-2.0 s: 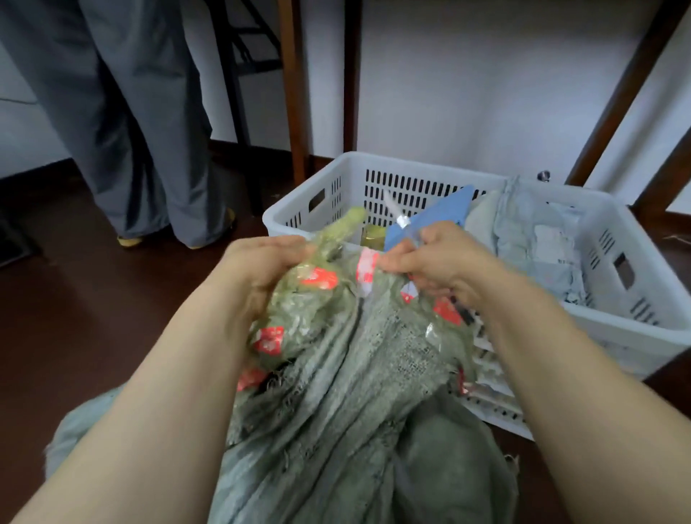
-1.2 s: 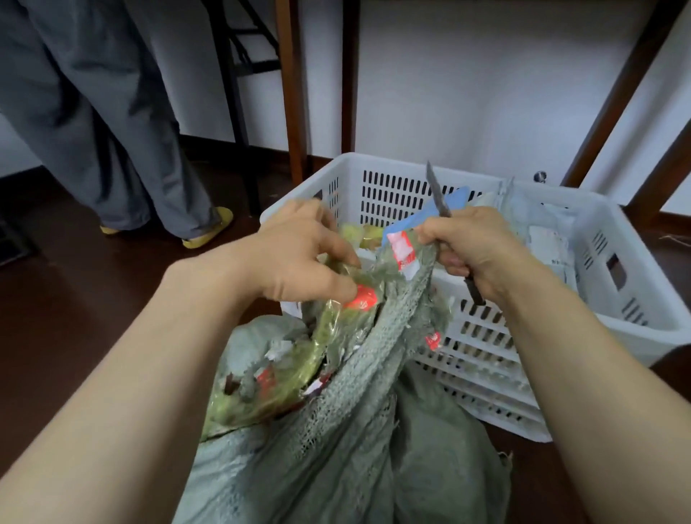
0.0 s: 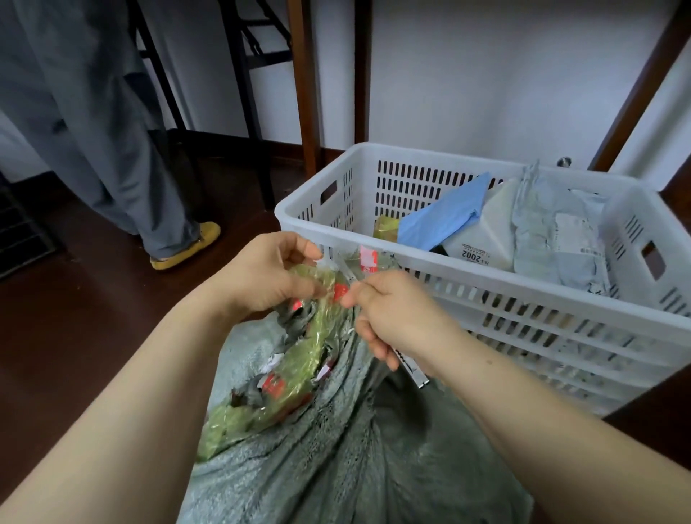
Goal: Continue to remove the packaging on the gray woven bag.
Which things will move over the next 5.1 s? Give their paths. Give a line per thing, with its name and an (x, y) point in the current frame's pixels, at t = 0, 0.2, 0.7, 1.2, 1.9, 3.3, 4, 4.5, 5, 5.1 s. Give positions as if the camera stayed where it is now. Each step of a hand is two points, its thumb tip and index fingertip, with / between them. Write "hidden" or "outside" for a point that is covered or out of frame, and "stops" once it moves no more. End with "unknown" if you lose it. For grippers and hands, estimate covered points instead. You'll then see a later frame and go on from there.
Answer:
gray woven bag: (351, 432) (351, 432) (344, 433) (339, 430) (336, 454) (346, 451) (350, 432) (364, 440) (355, 442) (356, 442)
slim metal utility knife: (383, 324) (385, 330) (382, 333) (368, 334) (360, 371) (370, 340) (457, 312) (443, 275) (546, 272) (543, 264)
strip of yellowish packing tape: (275, 384) (276, 376) (269, 372) (279, 364) (272, 392) (300, 355) (289, 383) (313, 370) (312, 337) (313, 331)
left hand: (324, 298)/(318, 266) (316, 287)/(312, 256) (314, 281)/(310, 259) (323, 258)/(325, 240) (338, 320)/(328, 314) (375, 249)/(362, 252) (333, 259)/(305, 279) (370, 272)/(343, 291) (297, 258)/(285, 276) (290, 241)/(281, 258)
right hand: (355, 286)/(342, 308) (351, 277)/(347, 310) (346, 280)/(347, 303) (343, 274)/(345, 302) (322, 327)/(322, 353) (345, 297)/(347, 329) (399, 292)/(401, 319) (369, 251)/(389, 250) (502, 256)/(534, 256) (499, 251)/(531, 252)

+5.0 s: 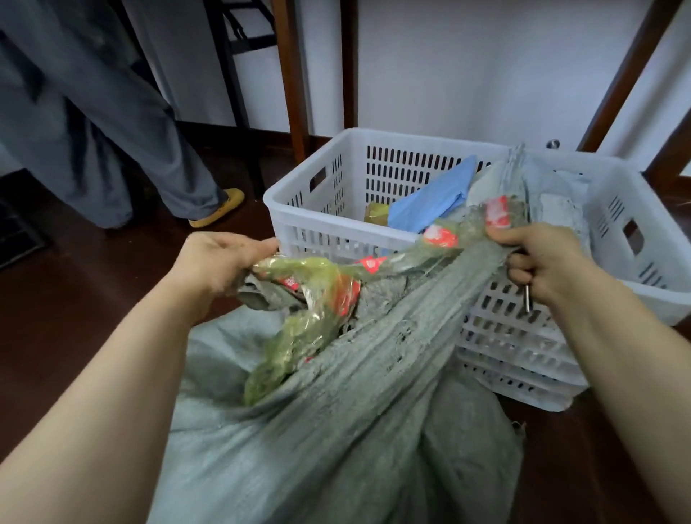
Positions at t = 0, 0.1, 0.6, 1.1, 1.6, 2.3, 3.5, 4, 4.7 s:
gray woven bag: (345, 416) (347, 416) (360, 423) (371, 423) (361, 423) (362, 429) (367, 421) (367, 431) (365, 429)
slim metal utility knife: (527, 248) (524, 241) (505, 231) (441, 228) (479, 218) (474, 272) (431, 270) (427, 277) (415, 289)
strip of yellowish packing tape: (302, 319) (304, 314) (307, 332) (369, 339) (382, 347) (389, 339) (392, 344) (393, 346) (392, 360)
left hand: (285, 242)/(274, 260) (277, 225)/(270, 243) (347, 319)/(389, 269) (365, 218)/(365, 227) (373, 292)/(365, 278) (362, 260)/(361, 267) (378, 242)/(375, 247) (370, 236)/(365, 258) (381, 236)/(375, 257)
right hand: (485, 235)/(515, 234) (482, 230)/(512, 230) (477, 228)/(501, 221) (367, 231)/(381, 226) (430, 231)/(439, 220) (424, 266)/(426, 284) (394, 257)/(411, 263) (401, 274)/(405, 276) (379, 280)/(377, 278)

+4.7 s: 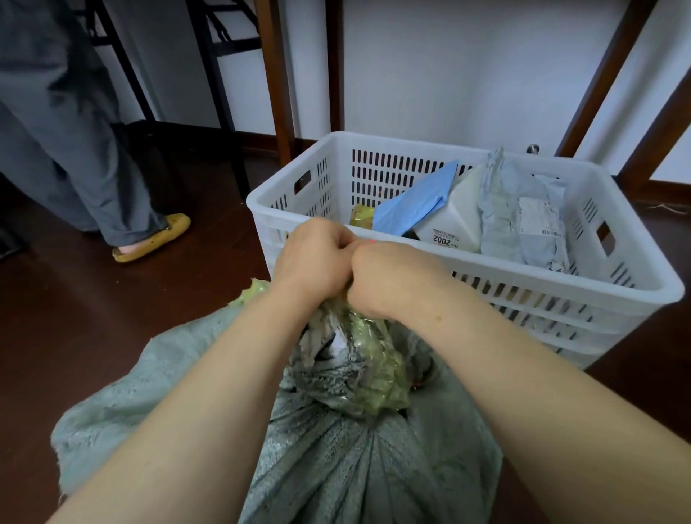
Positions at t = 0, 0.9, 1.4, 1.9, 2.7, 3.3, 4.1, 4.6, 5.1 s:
gray woven bag: (345, 432) (337, 437) (335, 421) (338, 433) (345, 425) (335, 423) (337, 418) (334, 413) (330, 412)
slim metal utility knife: (394, 292) (429, 255) (468, 250) (446, 240) (410, 260) (435, 248) (420, 245) (397, 236) (368, 281)
strip of yellowish packing tape: (373, 362) (358, 356) (365, 307) (367, 343) (359, 324) (334, 300) (310, 276) (301, 282) (292, 272)
left hand: (362, 239)/(356, 260) (349, 254)/(338, 276) (304, 291)/(300, 268) (380, 312)/(359, 279) (391, 299)/(370, 294) (319, 300)/(349, 254) (335, 277)/(316, 263) (331, 262)/(316, 271) (315, 251)/(313, 239)
right hand: (359, 283)/(357, 281) (374, 256)/(391, 252) (417, 230)/(429, 230) (412, 235)/(419, 237) (375, 259)/(384, 264) (402, 222)/(402, 246) (383, 259)/(393, 257) (378, 193)/(357, 220) (339, 255)/(347, 280)

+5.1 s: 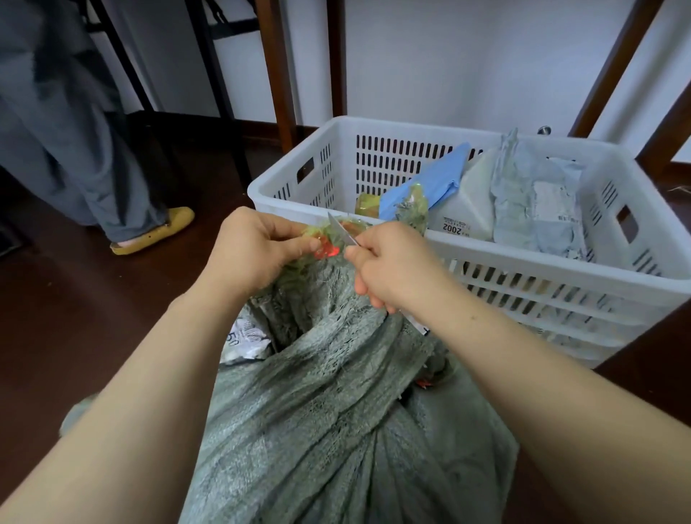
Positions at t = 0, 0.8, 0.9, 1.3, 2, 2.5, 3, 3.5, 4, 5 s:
gray woven bag: (340, 411) (331, 407) (332, 406) (335, 408) (341, 419) (342, 424) (344, 423) (344, 414) (342, 420) (304, 428)
slim metal utility knife: (378, 272) (374, 275) (372, 274) (376, 278) (391, 241) (386, 247) (367, 260) (403, 193) (395, 251) (358, 233)
strip of yellowish packing tape: (297, 265) (182, 309) (181, 308) (175, 311) (293, 300) (310, 293) (289, 277) (319, 270) (322, 291) (234, 326)
left hand: (321, 241)/(318, 229) (327, 246)/(319, 241) (327, 244)/(315, 239) (325, 251)/(307, 249) (331, 262)/(336, 257) (324, 253)/(329, 253) (293, 246)/(292, 245) (325, 220)/(329, 226) (350, 240)/(348, 244) (201, 251)/(148, 301)
right hand: (347, 245)/(355, 271) (369, 261)/(354, 254) (365, 264)/(350, 257) (353, 270)/(356, 284) (346, 261)/(355, 254) (334, 267)/(360, 264) (313, 280)/(331, 276) (382, 219)/(387, 218) (356, 250)/(363, 263) (361, 226)/(361, 223)

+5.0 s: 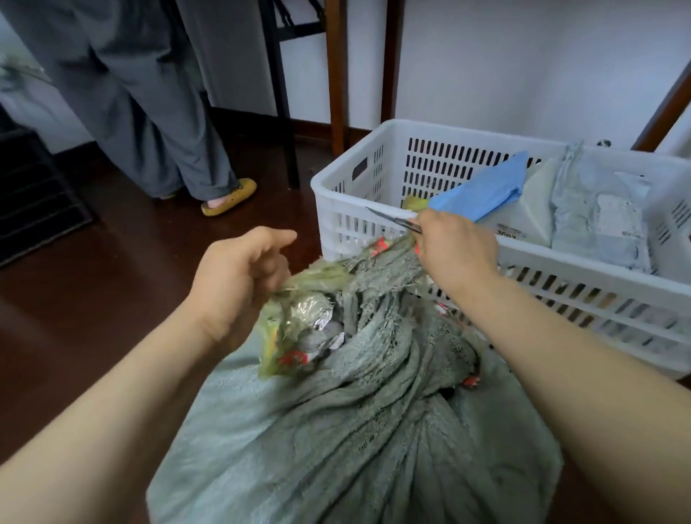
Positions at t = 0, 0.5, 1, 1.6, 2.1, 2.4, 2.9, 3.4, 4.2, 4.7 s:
gray woven bag: (356, 411) (341, 425) (356, 415) (365, 420) (349, 420) (360, 417) (378, 409) (383, 417) (364, 434) (350, 430)
slim metal utility knife: (421, 230) (424, 215) (399, 260) (381, 267) (429, 279) (487, 255) (477, 244) (440, 247) (438, 283) (484, 223)
strip of yellowish packing tape: (297, 308) (284, 313) (306, 293) (335, 265) (287, 303) (334, 295) (346, 329) (374, 320) (359, 339) (272, 332)
left hand: (291, 232)/(255, 270) (274, 292)/(271, 246) (307, 245)/(301, 249) (336, 258)/(327, 268) (215, 261)/(216, 259) (241, 220)/(262, 226) (390, 283)/(391, 271) (403, 272)/(388, 272) (364, 362)/(338, 343) (300, 308)/(287, 288)
right hand: (426, 223)/(425, 221) (386, 250)/(434, 244) (356, 285)/(369, 281) (328, 281)/(349, 281) (375, 323)/(399, 312) (451, 289)/(449, 277) (448, 252)/(430, 257) (400, 249)/(415, 259) (436, 275)/(443, 289) (429, 195)/(439, 236)

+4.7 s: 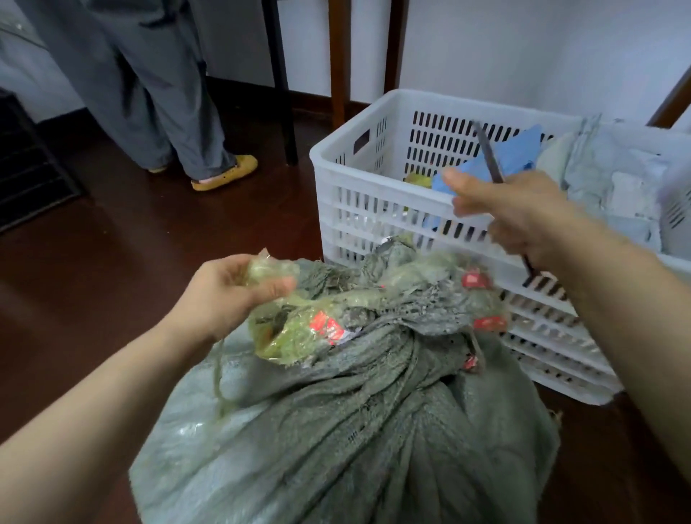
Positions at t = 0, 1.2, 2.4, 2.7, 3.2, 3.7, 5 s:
gray woven bag: (351, 411) (365, 412) (344, 410) (346, 412) (344, 407) (340, 395) (360, 406)
slim metal utility knife: (503, 194) (423, 258) (406, 252) (373, 260) (396, 241) (471, 238) (532, 26)
strip of yellowish packing tape: (270, 308) (393, 302) (307, 334) (304, 315) (289, 295) (245, 293) outside
left hand: (300, 283)/(286, 263) (389, 312)/(370, 317) (306, 351)/(347, 299) (340, 291)/(336, 292) (323, 220)/(303, 258) (245, 230)/(242, 237) outside
right hand: (443, 162)/(451, 209) (405, 246)/(420, 267) (359, 244)/(380, 260) (315, 290)/(352, 287) (354, 241)/(358, 248) (418, 250)/(441, 260) outside/(466, 19)

